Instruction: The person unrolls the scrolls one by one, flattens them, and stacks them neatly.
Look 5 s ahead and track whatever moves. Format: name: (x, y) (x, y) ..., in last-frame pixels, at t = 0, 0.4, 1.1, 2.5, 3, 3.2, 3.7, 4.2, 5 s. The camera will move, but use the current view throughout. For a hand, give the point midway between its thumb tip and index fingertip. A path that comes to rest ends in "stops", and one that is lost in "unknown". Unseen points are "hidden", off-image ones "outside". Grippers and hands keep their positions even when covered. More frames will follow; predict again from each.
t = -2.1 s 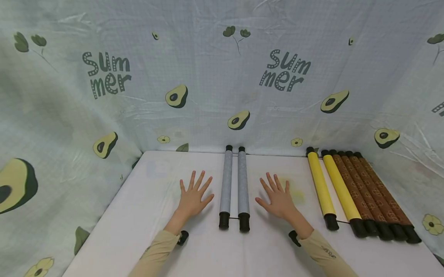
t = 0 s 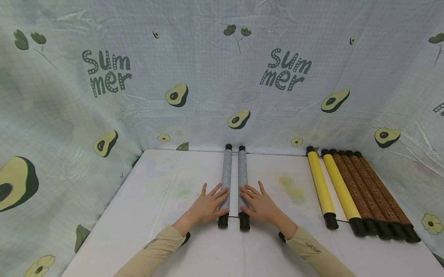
right hand: (237, 199) (237, 200) (241, 204) (250, 207) (252, 206) (253, 205) (255, 209) (258, 210) (263, 209)

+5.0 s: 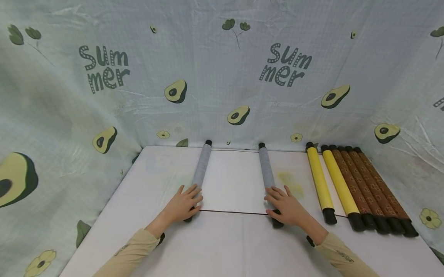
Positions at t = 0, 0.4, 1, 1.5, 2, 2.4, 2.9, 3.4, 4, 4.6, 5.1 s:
left hand: (199, 202) (196, 205) (191, 201) (184, 201) (185, 202) (181, 200) (175, 201) (173, 198) (168, 201) (164, 202) (162, 202)
right hand: (262, 205) (267, 208) (271, 208) (274, 208) (277, 209) (281, 208) (287, 208) (291, 209) (297, 209) stops

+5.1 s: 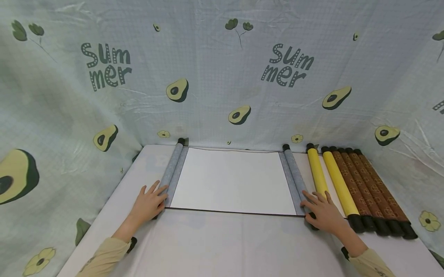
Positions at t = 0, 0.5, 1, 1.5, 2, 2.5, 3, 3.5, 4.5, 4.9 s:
left hand: (162, 201) (163, 200) (166, 197) (179, 197) (193, 203) (201, 212) (207, 219) stops
right hand: (300, 210) (300, 208) (301, 203) (310, 200) (323, 203) (326, 201) stops

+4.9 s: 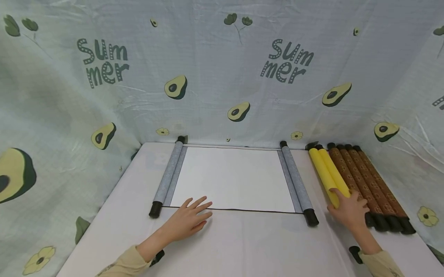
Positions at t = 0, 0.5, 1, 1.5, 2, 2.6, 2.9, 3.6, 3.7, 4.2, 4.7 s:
yellow scroll with black end caps: (332, 180) (323, 175) (308, 173) (286, 174) (265, 176) (243, 182) (239, 185) (238, 187) (238, 187) (238, 189) (239, 193)
left hand: (206, 218) (207, 218) (207, 218) (205, 218) (205, 219) (205, 221) (206, 222) (211, 222) (211, 222) (216, 220) (224, 204)
right hand: (328, 198) (322, 195) (309, 194) (290, 197) (270, 200) (252, 205) (248, 208) (246, 214) (246, 214) (246, 215) (249, 199)

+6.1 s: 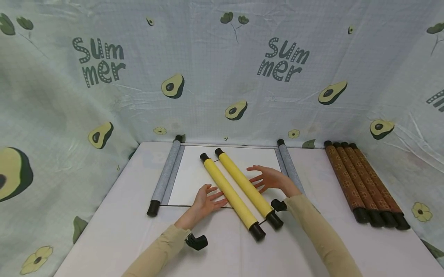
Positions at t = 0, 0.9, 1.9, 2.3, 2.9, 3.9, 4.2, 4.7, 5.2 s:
left hand: (211, 187) (216, 185) (218, 179) (219, 174) (225, 175) (225, 176) (223, 177) (220, 173) (225, 174)
right hand: (247, 169) (241, 173) (236, 179) (237, 176) (237, 178) (240, 178) (244, 176) (246, 172) (244, 176)

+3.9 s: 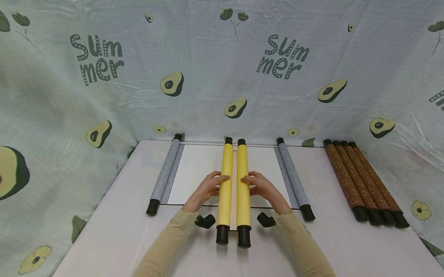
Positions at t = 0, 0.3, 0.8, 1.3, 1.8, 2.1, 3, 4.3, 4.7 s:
right hand: (239, 177) (243, 175) (245, 171) (243, 175) (244, 177) (246, 177) (249, 179) (255, 177) (256, 178)

